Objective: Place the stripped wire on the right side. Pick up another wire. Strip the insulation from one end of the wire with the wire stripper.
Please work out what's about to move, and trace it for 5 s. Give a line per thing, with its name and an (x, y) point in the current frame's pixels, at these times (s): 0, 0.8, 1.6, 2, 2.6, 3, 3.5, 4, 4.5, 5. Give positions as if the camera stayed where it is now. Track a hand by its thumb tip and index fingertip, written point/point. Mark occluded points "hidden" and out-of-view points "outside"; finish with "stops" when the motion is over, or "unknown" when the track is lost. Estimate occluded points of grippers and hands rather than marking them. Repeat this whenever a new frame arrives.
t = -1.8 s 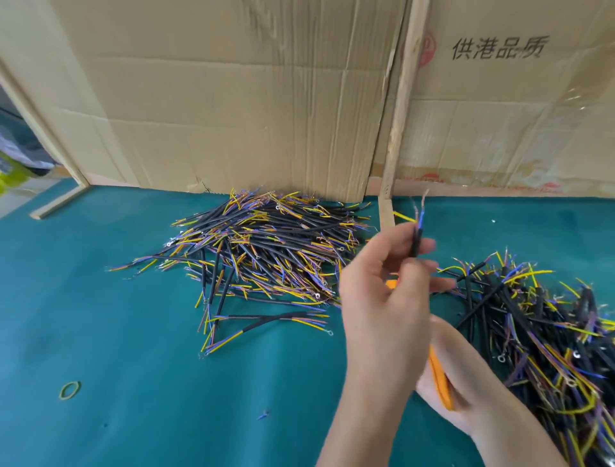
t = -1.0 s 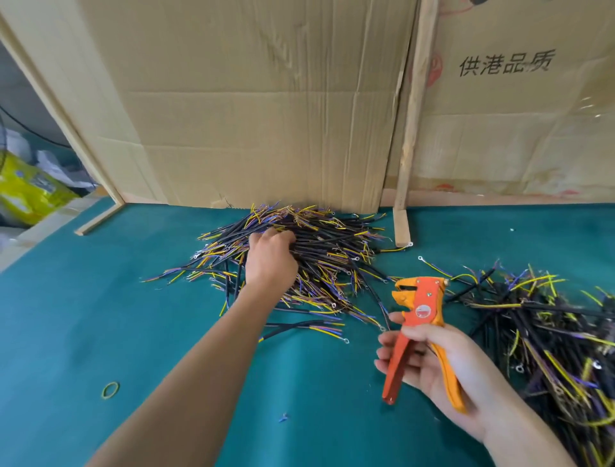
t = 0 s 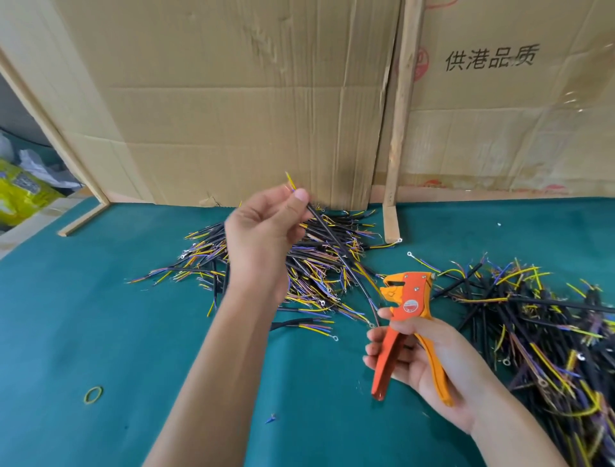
orange wire stripper: (409, 313) (413, 309) (430, 303) (422, 306) (432, 300) (468, 294) (437, 298) (431, 299) (429, 301) (410, 313)
black sheathed wire: (329, 234) (351, 272) (349, 281) (344, 287) (351, 310) (382, 305) (370, 291) (375, 286) (347, 274) (341, 287)
left hand: (302, 196)/(300, 191) (329, 236)/(327, 230) (334, 266)/(333, 264) (329, 267)/(315, 259) (368, 296)/(370, 272) (386, 317)/(395, 298) (371, 291)/(382, 291) (375, 289)/(381, 282) (349, 279)/(354, 265) (350, 286)/(363, 275)
right hand: (391, 330)/(372, 315) (388, 336)/(369, 310) (396, 338)/(385, 297) (393, 336)/(380, 301) (410, 322)/(390, 291) (433, 307)/(433, 272) (408, 316)/(405, 286) (405, 314)/(393, 287) (407, 321)/(387, 296) (387, 342)/(366, 316)

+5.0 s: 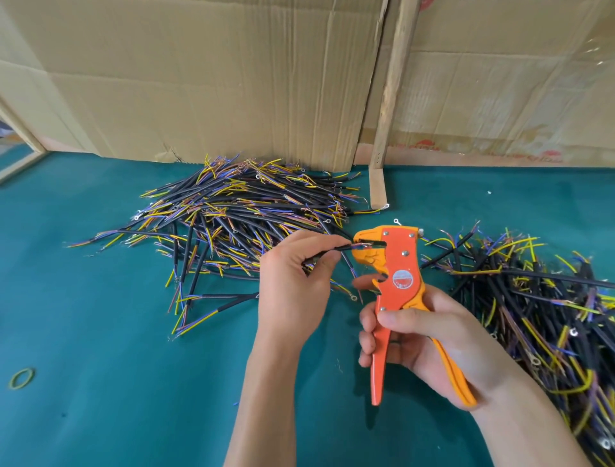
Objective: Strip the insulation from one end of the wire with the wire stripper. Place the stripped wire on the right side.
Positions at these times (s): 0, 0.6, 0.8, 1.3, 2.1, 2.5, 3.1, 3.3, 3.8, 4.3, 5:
orange wire stripper: (402, 287) (403, 291) (404, 291) (404, 290) (407, 287) (399, 286) (409, 286) (425, 277) (418, 280) (411, 282) (419, 279)
black sheathed wire: (322, 255) (326, 257) (326, 257) (327, 257) (326, 254) (323, 254) (326, 253) (325, 248) (421, 223) hidden hidden
left hand: (332, 255)/(348, 243) (331, 258)/(348, 245) (331, 256)/(347, 243) (329, 256)/(346, 244) (330, 252)/(344, 239) (329, 252)/(342, 239) (334, 250)/(342, 238) (331, 246)/(339, 236) (427, 223)/(432, 212) (357, 196)/(360, 207) (336, 214)/(324, 227)
right hand: (374, 320)/(350, 289) (370, 319)/(350, 296) (372, 316)/(351, 297) (372, 315)/(350, 296) (365, 300)/(346, 290) (358, 315)/(366, 315) (354, 318)/(385, 314) (385, 312)/(383, 289) unknown

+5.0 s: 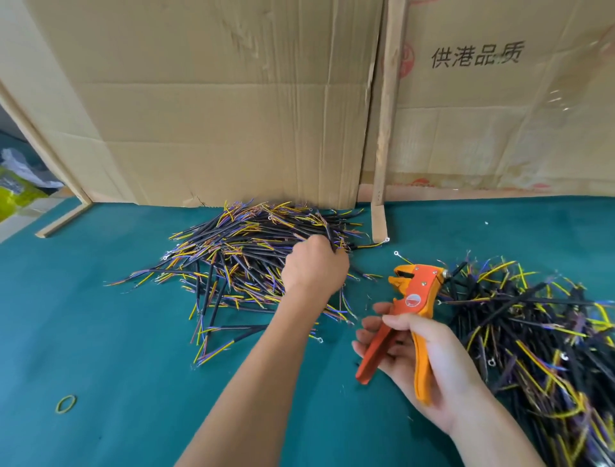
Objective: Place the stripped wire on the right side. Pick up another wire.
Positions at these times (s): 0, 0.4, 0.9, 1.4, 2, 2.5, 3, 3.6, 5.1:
orange wire stripper: (412, 307) (415, 304) (442, 290) (454, 288) (449, 290) (442, 290) (396, 313) (399, 314) (397, 306)
black sheathed wire: (330, 234) (325, 263) (361, 298) (371, 302) (370, 300) (358, 297) (318, 288) (317, 288) (315, 295)
left hand: (339, 250)/(329, 261) (328, 264)/(345, 259) (364, 291)/(364, 306) (366, 300)/(384, 290) (365, 299)/(374, 282) (363, 283)/(361, 288) (333, 277)/(324, 287) (340, 281)/(330, 291) (332, 280)/(335, 283)
right hand: (386, 325)/(366, 310) (392, 327)/(372, 302) (416, 306)/(401, 269) (429, 303)/(412, 265) (427, 304)/(410, 268) (420, 305)/(402, 270) (367, 333)/(351, 308) (363, 329)/(353, 324) (380, 332)/(362, 297)

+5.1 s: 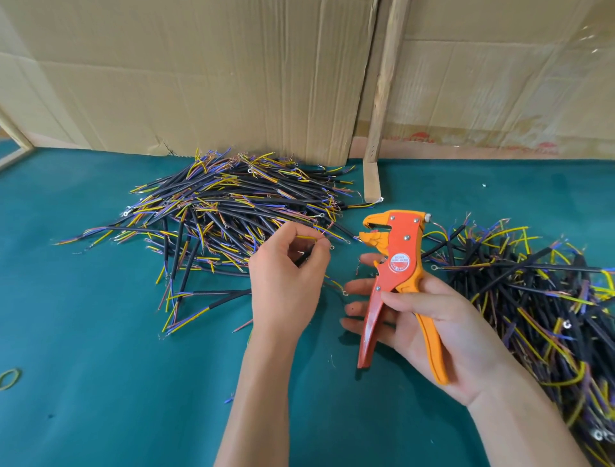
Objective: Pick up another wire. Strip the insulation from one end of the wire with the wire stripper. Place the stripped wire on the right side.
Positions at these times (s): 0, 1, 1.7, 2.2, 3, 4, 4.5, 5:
orange wire stripper: (397, 271) (396, 283) (403, 273) (397, 275) (389, 278) (445, 256) (464, 253) (485, 250)
black sheathed wire: (302, 258) (307, 259) (315, 262) (347, 286) (529, 255) stops
black sheathed wire: hidden hidden hidden hidden (274, 180) (358, 266) (374, 266) (353, 245)
left hand: (322, 241)/(326, 244) (330, 258)/(330, 259) (339, 258)/(340, 254) (349, 226)/(357, 217) (274, 198)/(285, 197) (351, 281)/(351, 277) (360, 300)/(369, 294) (310, 263)/(306, 253)
right hand: (378, 299)/(355, 261) (373, 304)/(345, 286) (372, 278)/(345, 280) unknown

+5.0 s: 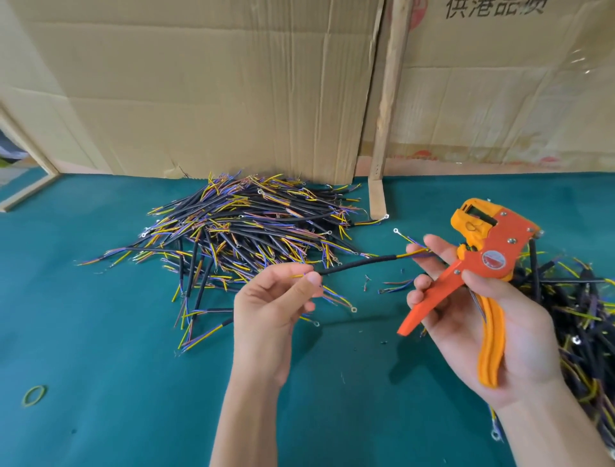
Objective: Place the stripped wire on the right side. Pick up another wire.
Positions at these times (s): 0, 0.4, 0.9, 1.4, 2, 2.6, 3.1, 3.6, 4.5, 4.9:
orange wire stripper: (486, 267) (408, 290) (378, 309) (398, 293) (391, 300) (389, 305) (388, 309) (391, 307) (386, 307) (388, 302)
black sheathed wire: (358, 263) (329, 283) (286, 293) (301, 280) (310, 282) (306, 286) stops
left hand: (318, 281)/(313, 272) (295, 261)/(295, 249) (282, 258)/(295, 252) (314, 269)/(312, 254) (324, 275)/(330, 258) (319, 278)/(331, 264) stops
right hand: (469, 275)/(427, 251) (388, 323)/(358, 299) (360, 345)/(336, 313) (379, 316)/(349, 283) (374, 330)/(342, 291) (368, 319)/(340, 305) (363, 326)/(339, 313) (365, 314)/(337, 315) (365, 310)/(333, 315) unknown

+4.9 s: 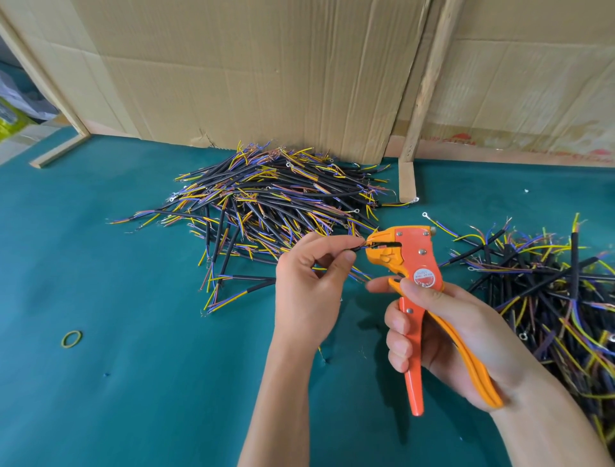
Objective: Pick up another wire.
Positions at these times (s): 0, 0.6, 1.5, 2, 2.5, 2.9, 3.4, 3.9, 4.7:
orange wire stripper: (422, 282) (426, 276) (404, 284) (411, 284) (425, 285) (425, 285) (421, 287) (423, 286) (433, 270)
black sheathed wire: (332, 262) (335, 258) (320, 261) (326, 262) (336, 260) (339, 260) (332, 266) (332, 267) (325, 262)
left hand: (346, 254)/(363, 239) (349, 255)/(359, 238) (330, 250)/(349, 238) (339, 249)/(356, 237) (350, 250)/(364, 242) (355, 254)/(369, 241) (349, 253)/(366, 243) (350, 254)/(366, 243) (340, 249)/(355, 237)

